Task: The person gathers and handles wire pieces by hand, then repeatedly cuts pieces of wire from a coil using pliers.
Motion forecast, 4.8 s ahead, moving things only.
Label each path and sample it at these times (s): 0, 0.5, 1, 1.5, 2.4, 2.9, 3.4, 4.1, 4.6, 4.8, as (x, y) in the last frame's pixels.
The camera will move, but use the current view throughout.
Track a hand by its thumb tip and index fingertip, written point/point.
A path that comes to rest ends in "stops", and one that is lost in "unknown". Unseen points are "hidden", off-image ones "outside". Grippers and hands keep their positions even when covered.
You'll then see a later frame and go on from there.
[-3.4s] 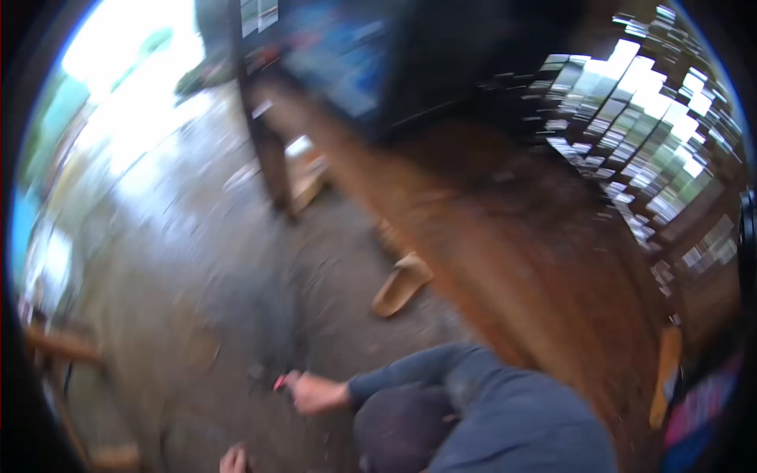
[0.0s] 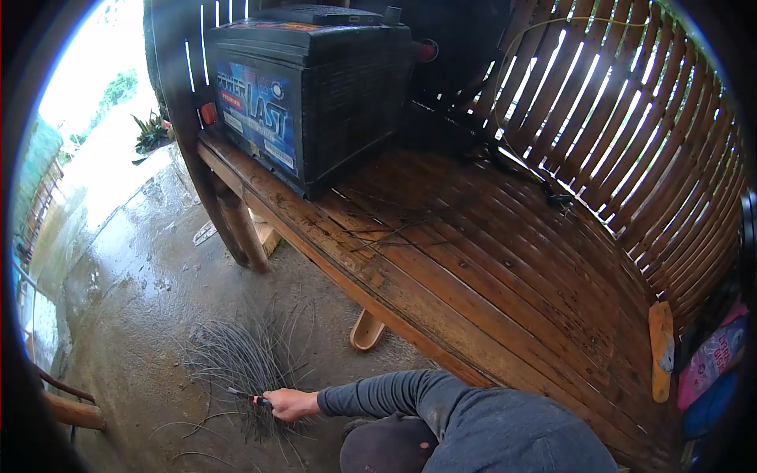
pliers with red and black handles: hidden hidden (272, 431) (285, 441) (282, 445) (283, 443) (285, 441) (279, 427) (285, 452) (284, 454)

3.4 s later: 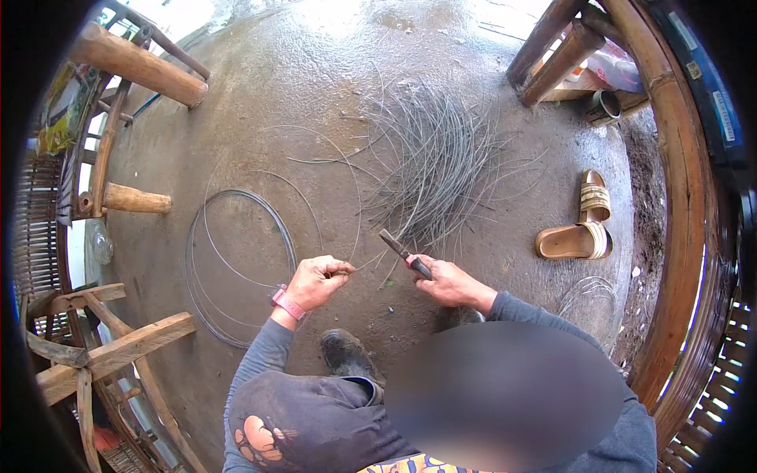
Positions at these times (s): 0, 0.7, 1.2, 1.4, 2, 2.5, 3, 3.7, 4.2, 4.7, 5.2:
pliers with red and black handles: (409, 258) (420, 241) (400, 268) (398, 270) (447, 201) (400, 259) (401, 260) (398, 270) (408, 268) (421, 252) (393, 265)
coil of gray wire: (242, 266) (244, 264) (241, 266) (240, 266) (244, 266) (248, 265) (246, 267) (246, 269) (249, 265) (243, 251) (233, 262)
left hand: (344, 278)/(350, 271) (343, 273)/(347, 263) (344, 263)/(345, 252) (355, 263)/(353, 252) (317, 267)/(320, 262) (356, 269)/(359, 263) (360, 269)/(362, 263) (376, 263)/(377, 258) (381, 264)/(382, 259) (328, 257)/(328, 252) (358, 252)/(357, 246)
right hand: (421, 282)/(410, 261) (427, 270)/(422, 248) (415, 294)/(402, 267) (414, 292)/(400, 261) (453, 226)/(451, 205) (412, 283)/(405, 254) (410, 287)/(405, 257) (412, 298)/(410, 287) (422, 294)/(418, 287) (427, 280)/(419, 266) (404, 291)/(395, 269)

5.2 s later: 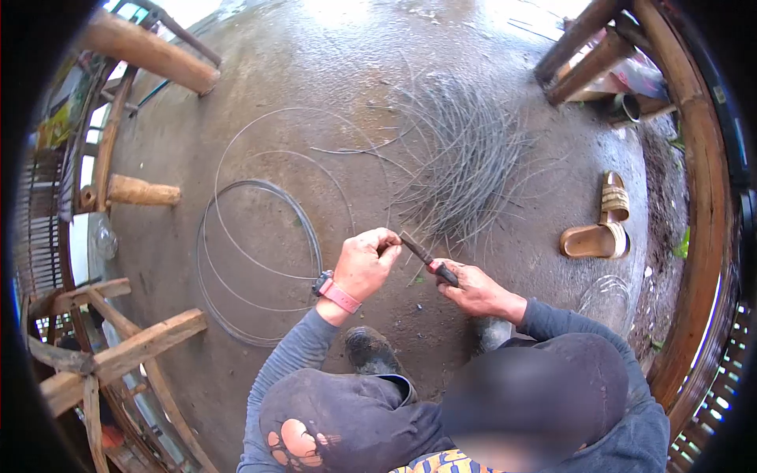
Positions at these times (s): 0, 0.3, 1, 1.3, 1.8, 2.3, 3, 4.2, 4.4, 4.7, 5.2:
pliers with red and black handles: (431, 263) (462, 229) (460, 239) (434, 274) (432, 291) (436, 290) (443, 264) (445, 260) (447, 263) (448, 265) (465, 242)
coil of gray wire: (259, 260) (259, 261) (257, 269) (270, 282) (260, 279) (257, 279) (265, 264) (267, 258) (269, 260) (267, 260) (275, 260)
left hand: (397, 249)/(396, 243) (361, 253)/(363, 247) (114, 180)/(123, 170) (316, 134)/(326, 134) (383, 139)/(391, 143) (379, 142)/(387, 147) (418, 258)/(412, 252) (423, 266)/(427, 254) (417, 264)/(420, 251) (410, 263)/(413, 251) (417, 265)/(419, 252)
right hand: (442, 289)/(431, 267) (463, 261)/(454, 241) (459, 266)/(450, 250) (449, 303)/(434, 274) (450, 313)/(433, 279) (448, 316)/(431, 286) (450, 292)/(445, 261) (454, 287)/(449, 271) (453, 289)/(446, 272) (455, 292)/(446, 271) (463, 270)/(463, 249)

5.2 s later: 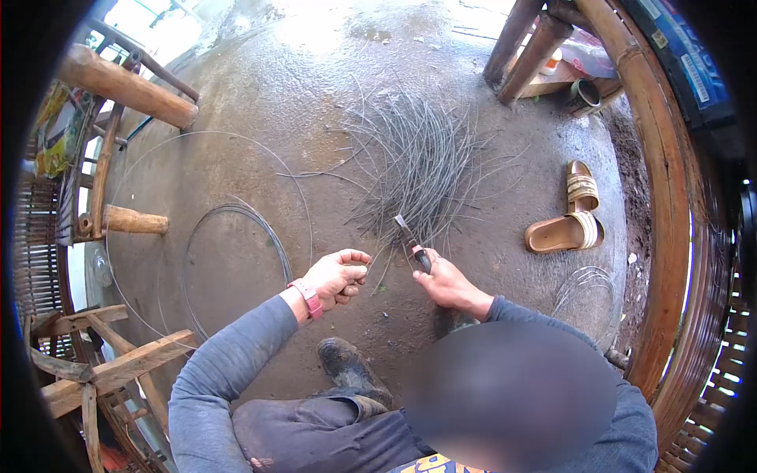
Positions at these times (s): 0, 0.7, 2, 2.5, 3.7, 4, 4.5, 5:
pliers with red and black handles: (415, 247) (394, 272) (397, 270) (388, 278) (404, 261) (399, 269) stops
left hand: (366, 271)/(368, 259) (357, 253)/(355, 233) (352, 272)/(354, 266) (367, 277)/(364, 273) (356, 288)/(360, 284) (363, 283)/(366, 280) (366, 280)/(368, 279) (356, 276)/(357, 274)
right hand: (415, 274)/(415, 254) (405, 297)/(396, 267) (408, 295)/(401, 266) (397, 305)/(387, 283) (418, 293)/(404, 275) (413, 297)/(400, 282) (411, 294)/(405, 287) (410, 290)/(401, 275)

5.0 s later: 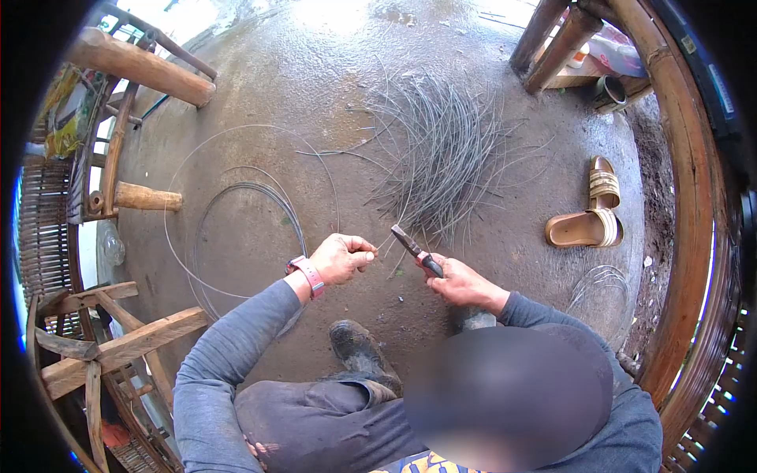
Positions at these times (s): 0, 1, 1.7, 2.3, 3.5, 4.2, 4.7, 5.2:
pliers with red and black handles: (420, 254) (413, 262) (485, 184) (413, 256) (417, 250) stops
left hand: (374, 258)/(375, 257) (371, 241)/(372, 241) (350, 250)/(355, 240) (366, 245)/(367, 242) (383, 255)/(383, 251) (371, 262)/(372, 256) (363, 255)/(364, 250) (366, 252)/(365, 247)
right hand: (428, 276)/(420, 260) (424, 292)/(412, 276) (483, 206)/(483, 190) (423, 283)/(412, 259) (423, 284)/(414, 267) (430, 277)/(423, 265) (430, 284)/(415, 263) (430, 286)/(416, 264)

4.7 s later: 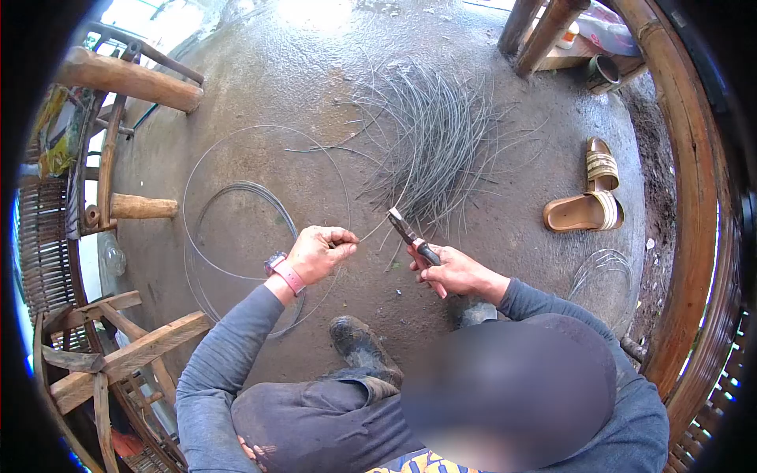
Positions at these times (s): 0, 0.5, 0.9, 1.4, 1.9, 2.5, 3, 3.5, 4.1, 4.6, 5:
pliers with red and black handles: (416, 242) (416, 242) (417, 242) (418, 236) (415, 247) (404, 249) (463, 186) (409, 244) (405, 244) (410, 245) (418, 235)
left hand: (355, 251)/(356, 245) (358, 247)/(357, 242) (357, 248)/(358, 243) (361, 242)/(361, 238) (355, 236)/(354, 232) (363, 240)/(360, 237) (325, 233)/(328, 229) (355, 233)/(358, 228) (382, 236)/(382, 232) (388, 236)/(386, 233) (378, 234)/(377, 229)
right hand: (425, 276)/(409, 255) (425, 279)/(410, 256) (423, 277)/(409, 255) (425, 266)/(417, 245) (422, 279)/(410, 260) (420, 273)/(406, 254) (462, 213)/(456, 194) (419, 271)/(408, 246) (414, 276)/(402, 247) (418, 275)/(413, 265) (422, 272)/(413, 258)

